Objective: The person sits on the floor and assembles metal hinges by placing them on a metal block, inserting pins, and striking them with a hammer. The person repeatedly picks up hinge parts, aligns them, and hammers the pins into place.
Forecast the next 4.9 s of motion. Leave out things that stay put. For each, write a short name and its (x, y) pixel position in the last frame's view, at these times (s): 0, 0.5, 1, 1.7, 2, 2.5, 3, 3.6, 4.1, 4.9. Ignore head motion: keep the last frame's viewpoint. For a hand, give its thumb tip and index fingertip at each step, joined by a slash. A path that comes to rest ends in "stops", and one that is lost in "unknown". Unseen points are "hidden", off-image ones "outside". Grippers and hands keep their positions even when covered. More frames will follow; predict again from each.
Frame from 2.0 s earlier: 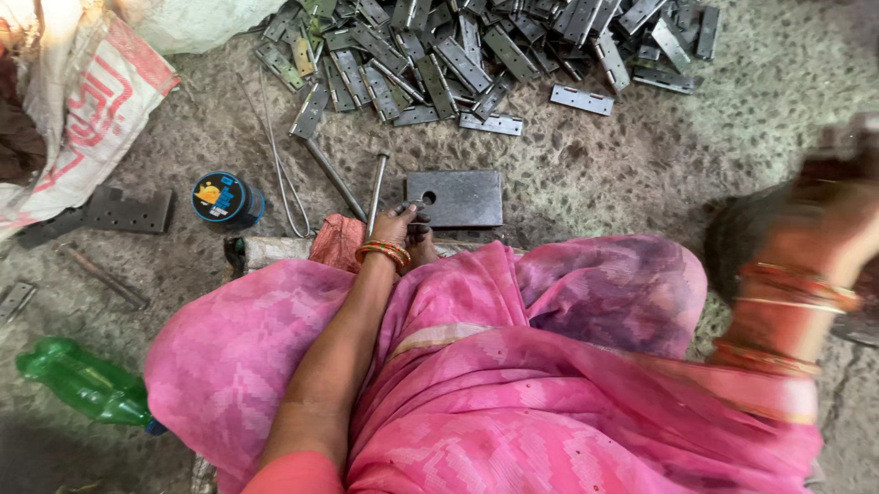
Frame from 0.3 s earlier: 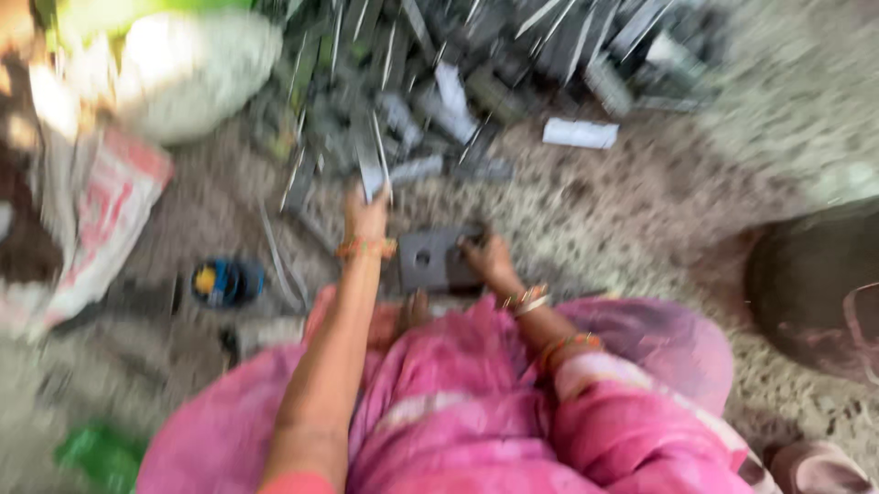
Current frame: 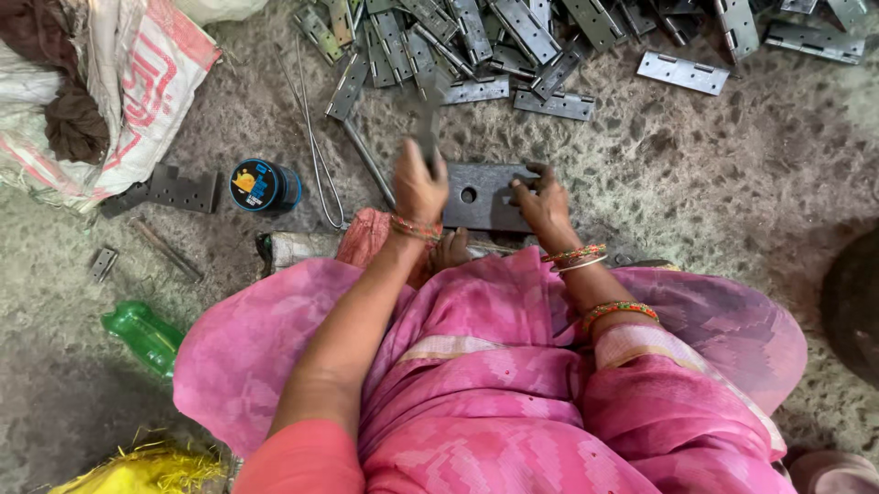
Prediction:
steel butt hinge: (429, 130) (504, 191) (500, 176) (489, 186) (498, 171) (532, 181) (533, 193) (531, 188) (529, 177) (551, 193)
dark steel butt hinge: (423, 62) (423, 62) (423, 62) (423, 62) (423, 62) (423, 62) (423, 62) (419, 48) (427, 142) (469, 203)
left hand: (433, 155)/(415, 138) (489, 222)/(483, 205) (483, 197)/(483, 193) (460, 190)/(477, 193) (483, 171)/(489, 170) (519, 194)/(514, 206) (495, 173)/(477, 178) (441, 95)/(410, 75) (440, 145)/(443, 155) (484, 215)/(475, 199)
right hand: (515, 184)/(528, 168) (505, 180)/(509, 184) (497, 183)/(507, 162) (503, 193)/(497, 182) (546, 157)/(542, 150) (640, 147)/(648, 139) (550, 194)/(557, 185) (541, 183)/(553, 173) (539, 172)/(552, 163) (565, 175)/(574, 161)

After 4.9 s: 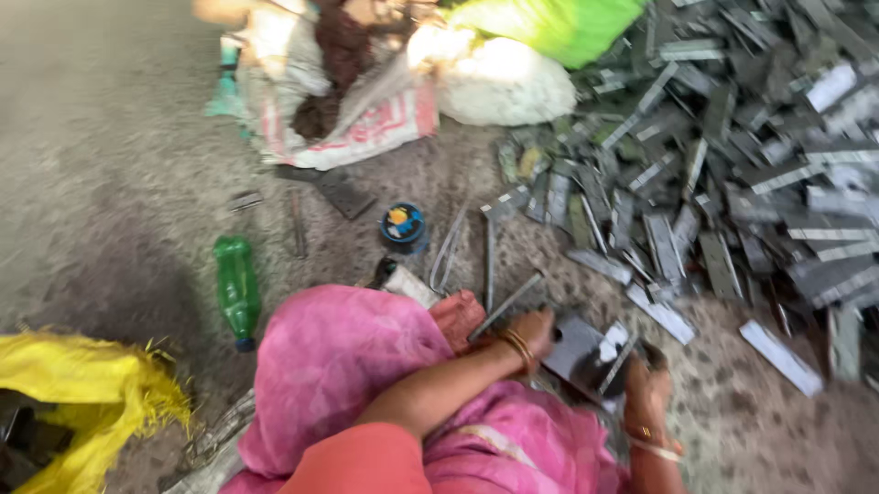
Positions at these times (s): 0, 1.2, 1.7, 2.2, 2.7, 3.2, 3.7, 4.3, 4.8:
dark steel butt hinge: (560, 318) (602, 331) (611, 350) (620, 341) (624, 342) (603, 343) stops
grey steel butt hinge: (558, 196) (558, 196) (558, 196) (570, 189) (544, 247) (606, 175) (565, 296) (633, 310) (619, 306)
left hand: (549, 344)/(548, 327) (569, 320)/(578, 328) (547, 286)/(542, 282) (564, 222)/(547, 196) (528, 253)/(522, 253) (577, 227)/(569, 207) (534, 317)/(532, 303) (592, 327)/(589, 318) (577, 312)/(583, 319)
right hand: (633, 354)/(644, 349) (608, 334)/(607, 334) (616, 353)/(626, 347) (618, 342)/(629, 334) (615, 337)/(626, 330) (660, 332)/(665, 324) (621, 327)/(624, 321) (611, 319)/(617, 310) (614, 319)/(612, 313)

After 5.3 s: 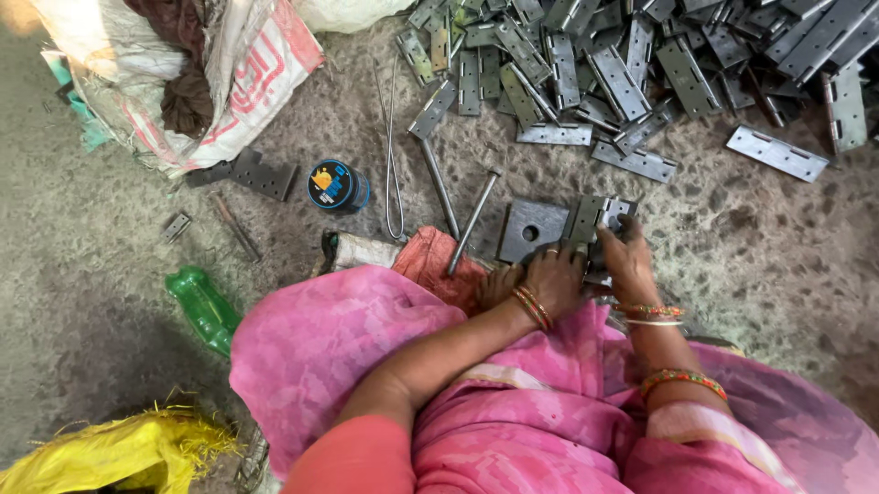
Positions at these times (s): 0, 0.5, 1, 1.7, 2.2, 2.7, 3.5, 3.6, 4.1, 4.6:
grey steel butt hinge: (610, 236) (607, 232) (604, 228) (612, 225) (612, 216) (609, 216) stops
grey steel butt hinge: (433, 107) (433, 107) (437, 125) (435, 52) (527, 189) (599, 210) (663, 222) (668, 223) (672, 224) (700, 215)
left hand: (589, 281)/(575, 253) (462, 145)/(451, 122) (430, 154)/(424, 135) (479, 117)/(452, 94) (507, 221)/(505, 210) (588, 230)/(578, 211) (648, 243)/(622, 215) (651, 239)/(628, 215) (643, 239)/(646, 208) (660, 232)/(656, 215)
right hand: (604, 223)/(618, 212) (605, 224)/(624, 210) (602, 220)/(619, 203) (614, 209)/(622, 193) (604, 207)/(613, 191) (608, 199)/(606, 189) (687, 215)/(658, 211) (694, 213)/(662, 210) (681, 208)/(669, 206) (750, 204)/(707, 203)

